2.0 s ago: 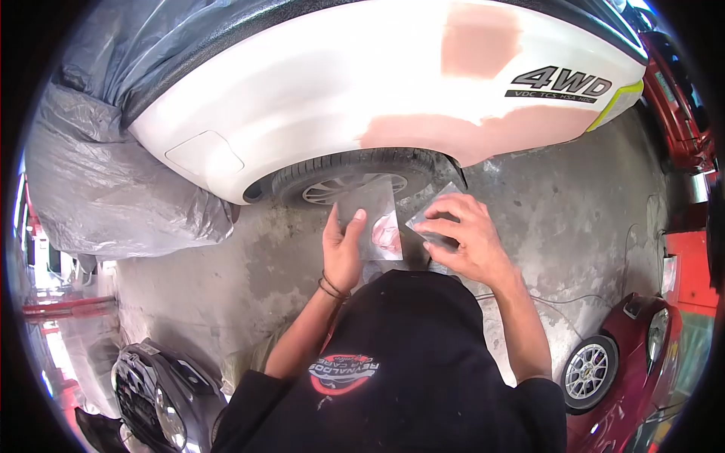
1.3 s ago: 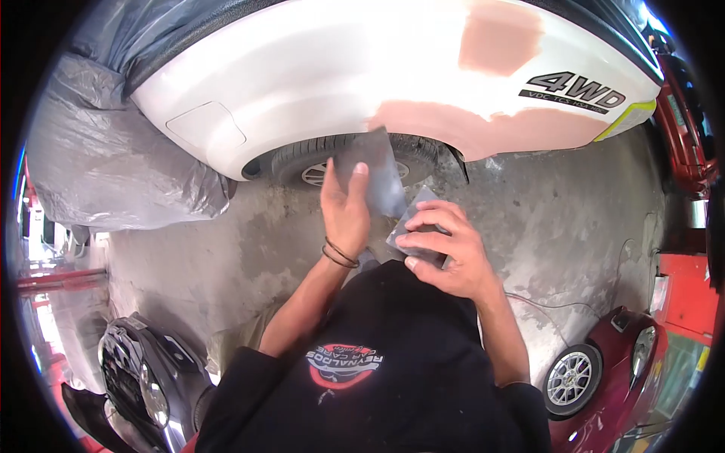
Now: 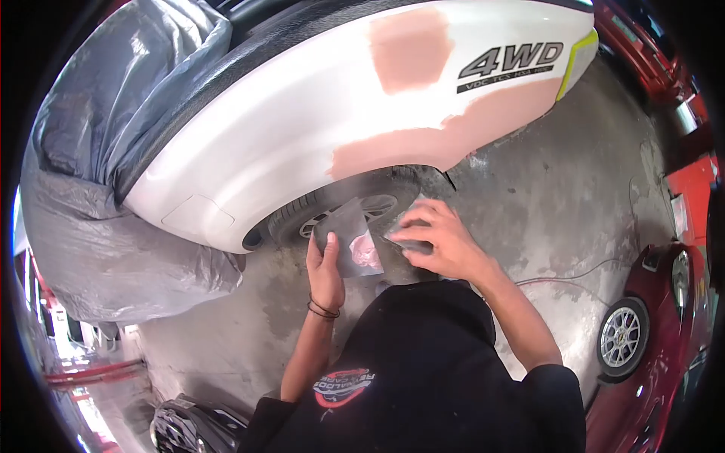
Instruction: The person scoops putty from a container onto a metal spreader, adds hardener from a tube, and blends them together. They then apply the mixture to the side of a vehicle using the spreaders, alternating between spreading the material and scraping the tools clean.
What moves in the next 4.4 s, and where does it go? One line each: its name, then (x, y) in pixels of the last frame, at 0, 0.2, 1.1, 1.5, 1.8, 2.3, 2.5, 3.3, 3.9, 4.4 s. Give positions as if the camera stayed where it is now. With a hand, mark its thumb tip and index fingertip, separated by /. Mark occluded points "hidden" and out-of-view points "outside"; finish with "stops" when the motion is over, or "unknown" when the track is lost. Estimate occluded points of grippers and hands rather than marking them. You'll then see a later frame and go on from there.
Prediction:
metal putty spreader: (349, 238) (361, 229) (345, 238) (340, 236) (345, 238) (357, 227) (338, 211) (374, 235) (357, 232) (358, 204)
metal putty spreader: (413, 226) (394, 234) (379, 232) (367, 254) (402, 220) (399, 252) (397, 254) (397, 238) (412, 218) (405, 228)
left hand: (333, 236)/(335, 222) (352, 229)/(349, 213) (336, 234)/(332, 219) (332, 233)/(330, 220) (335, 233)/(334, 217) (346, 218)/(340, 200) (330, 207)/(327, 194) (362, 228)/(359, 214) (341, 224)/(343, 211) (346, 200)/(340, 184)
right hand: (411, 255)/(398, 239) (389, 262)/(377, 247) (388, 261)/(379, 248) (375, 280)/(360, 264) (404, 247)/(390, 231) (402, 282)/(388, 270) (402, 286)/(386, 270) (400, 267)/(393, 253) (416, 247)/(399, 232) (409, 263)/(394, 248)

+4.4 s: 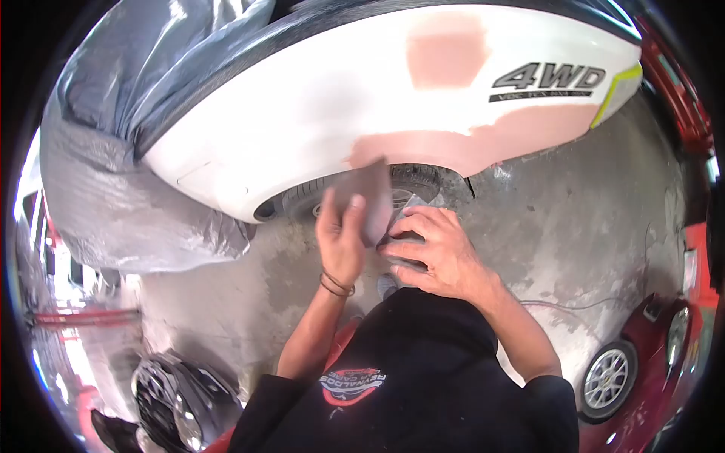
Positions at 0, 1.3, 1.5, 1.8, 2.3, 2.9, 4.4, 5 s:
metal putty spreader: (365, 200) (356, 190) (374, 215) (354, 210) (378, 231) (359, 167) (397, 243) (330, 193)
metal putty spreader: (408, 232) (405, 241) (405, 252) (371, 274) (415, 267) (441, 240) (431, 221) (381, 249)
left hand: (353, 195)/(350, 177) (347, 185)/(343, 170) (363, 208)/(372, 201) (356, 213)/(372, 208) (370, 224)/(386, 222) (339, 168)/(338, 155) (383, 223)/(384, 207) (309, 193)/(314, 177)
right hand: (405, 267)/(392, 250) (403, 276)/(390, 260) (406, 271)/(395, 249) (377, 302)/(364, 285) (416, 283)/(414, 261) (457, 225)/(444, 219) (440, 241)/(419, 218) (381, 280)/(359, 257)

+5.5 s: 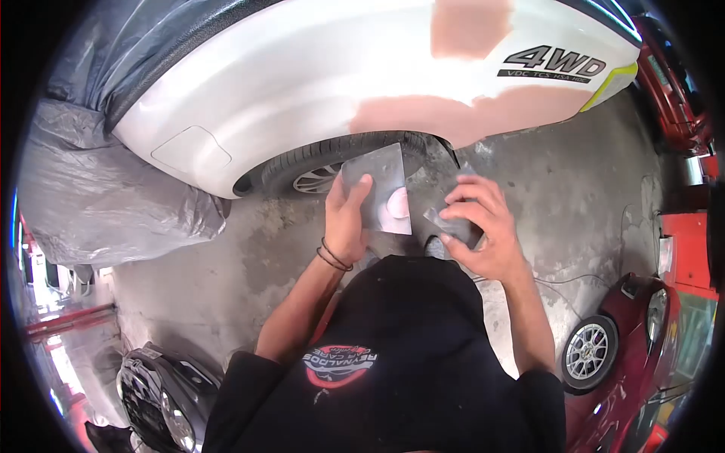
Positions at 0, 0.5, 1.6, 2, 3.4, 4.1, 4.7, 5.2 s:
metal putty spreader: (378, 189) (389, 193) (444, 190) (444, 199) (395, 188) outside outside outside
metal putty spreader: (457, 211) (426, 215) (487, 225) (476, 219) (456, 184) (504, 137) (471, 28) (471, 27)
left hand: (369, 177)/(369, 164) (382, 184)/(381, 167) (433, 175)/(414, 162) (433, 186)/(434, 175) (380, 171)/(387, 160) outside outside outside
right hand: (447, 238)/(444, 216) (424, 247)/(416, 227) (490, 252)/(478, 244) (484, 238)/(478, 217) (455, 216)/(439, 198) (526, 139)/(509, 117) (464, 51)/(450, 17) (470, 48)/(452, 17)

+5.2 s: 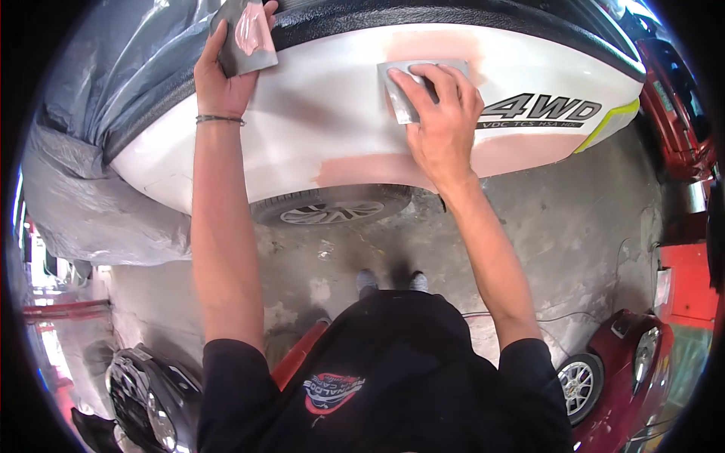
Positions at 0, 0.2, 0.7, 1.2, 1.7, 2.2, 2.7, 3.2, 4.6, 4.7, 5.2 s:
metal putty spreader: (421, 91) (417, 127) (425, 87) (416, 140) (421, 84) (405, 85) (412, 149) (447, 88) (445, 94) (441, 111) (449, 114)
right hand: (422, 115)/(397, 84) (418, 141)/(396, 112) (422, 109)/(402, 76) (419, 156)/(397, 129) (425, 108)/(402, 76) (409, 108)/(383, 77) (421, 167)/(400, 140) (465, 109)/(441, 75) (453, 113)/(435, 83) (447, 129)/(430, 102) (460, 136)/(440, 104)

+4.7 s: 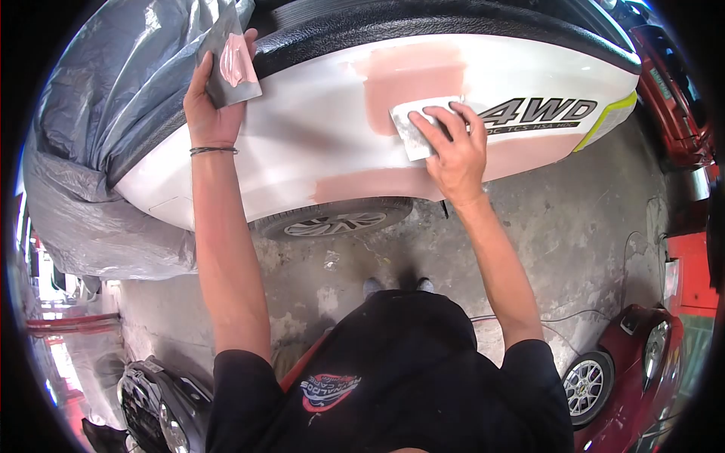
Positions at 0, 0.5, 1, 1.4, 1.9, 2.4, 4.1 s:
metal putty spreader: (229, 59) (228, 59) (231, 60) (231, 59) (232, 60) (235, 60) (223, 7)
metal putty spreader: (427, 126) (434, 130) (437, 118) (429, 137) (427, 95) (421, 160) (421, 85)
left hand: (209, 55)/(232, 36) (209, 55)/(231, 35) (210, 55)/(233, 36) (208, 56)/(232, 37) (210, 56)/(233, 37) (209, 56)/(234, 35) (191, 11)/outside
right hand: (435, 143)/(415, 118) (447, 151)/(424, 121) (444, 140)/(422, 111) (445, 159)/(422, 128) (442, 115)/(415, 83) (428, 178)/(413, 148) (425, 95)/(403, 68)

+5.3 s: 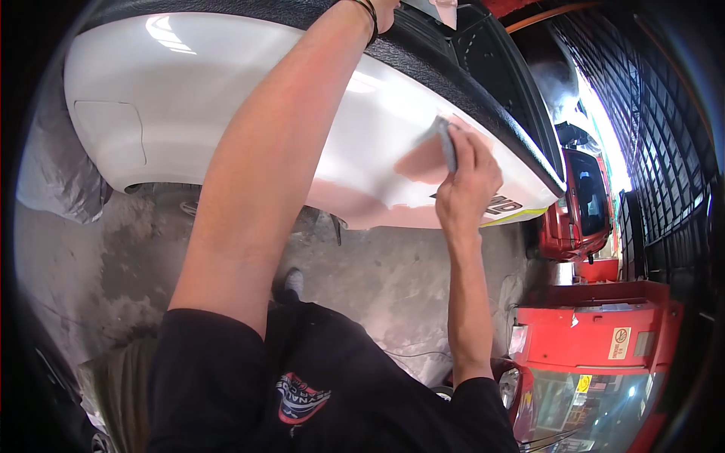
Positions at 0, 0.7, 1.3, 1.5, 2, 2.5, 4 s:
metal putty spreader: (434, 6) (428, 10) outside outside outside outside outside
metal putty spreader: (450, 146) (471, 165) (476, 142) (472, 144) (491, 159) (480, 149) (483, 149)
right hand: (459, 165)/(453, 131) (470, 182)/(471, 152) (479, 169)/(478, 135) (473, 167)/(471, 135) (489, 182)/(493, 151) (480, 172)/(481, 143) (487, 173)/(485, 141)

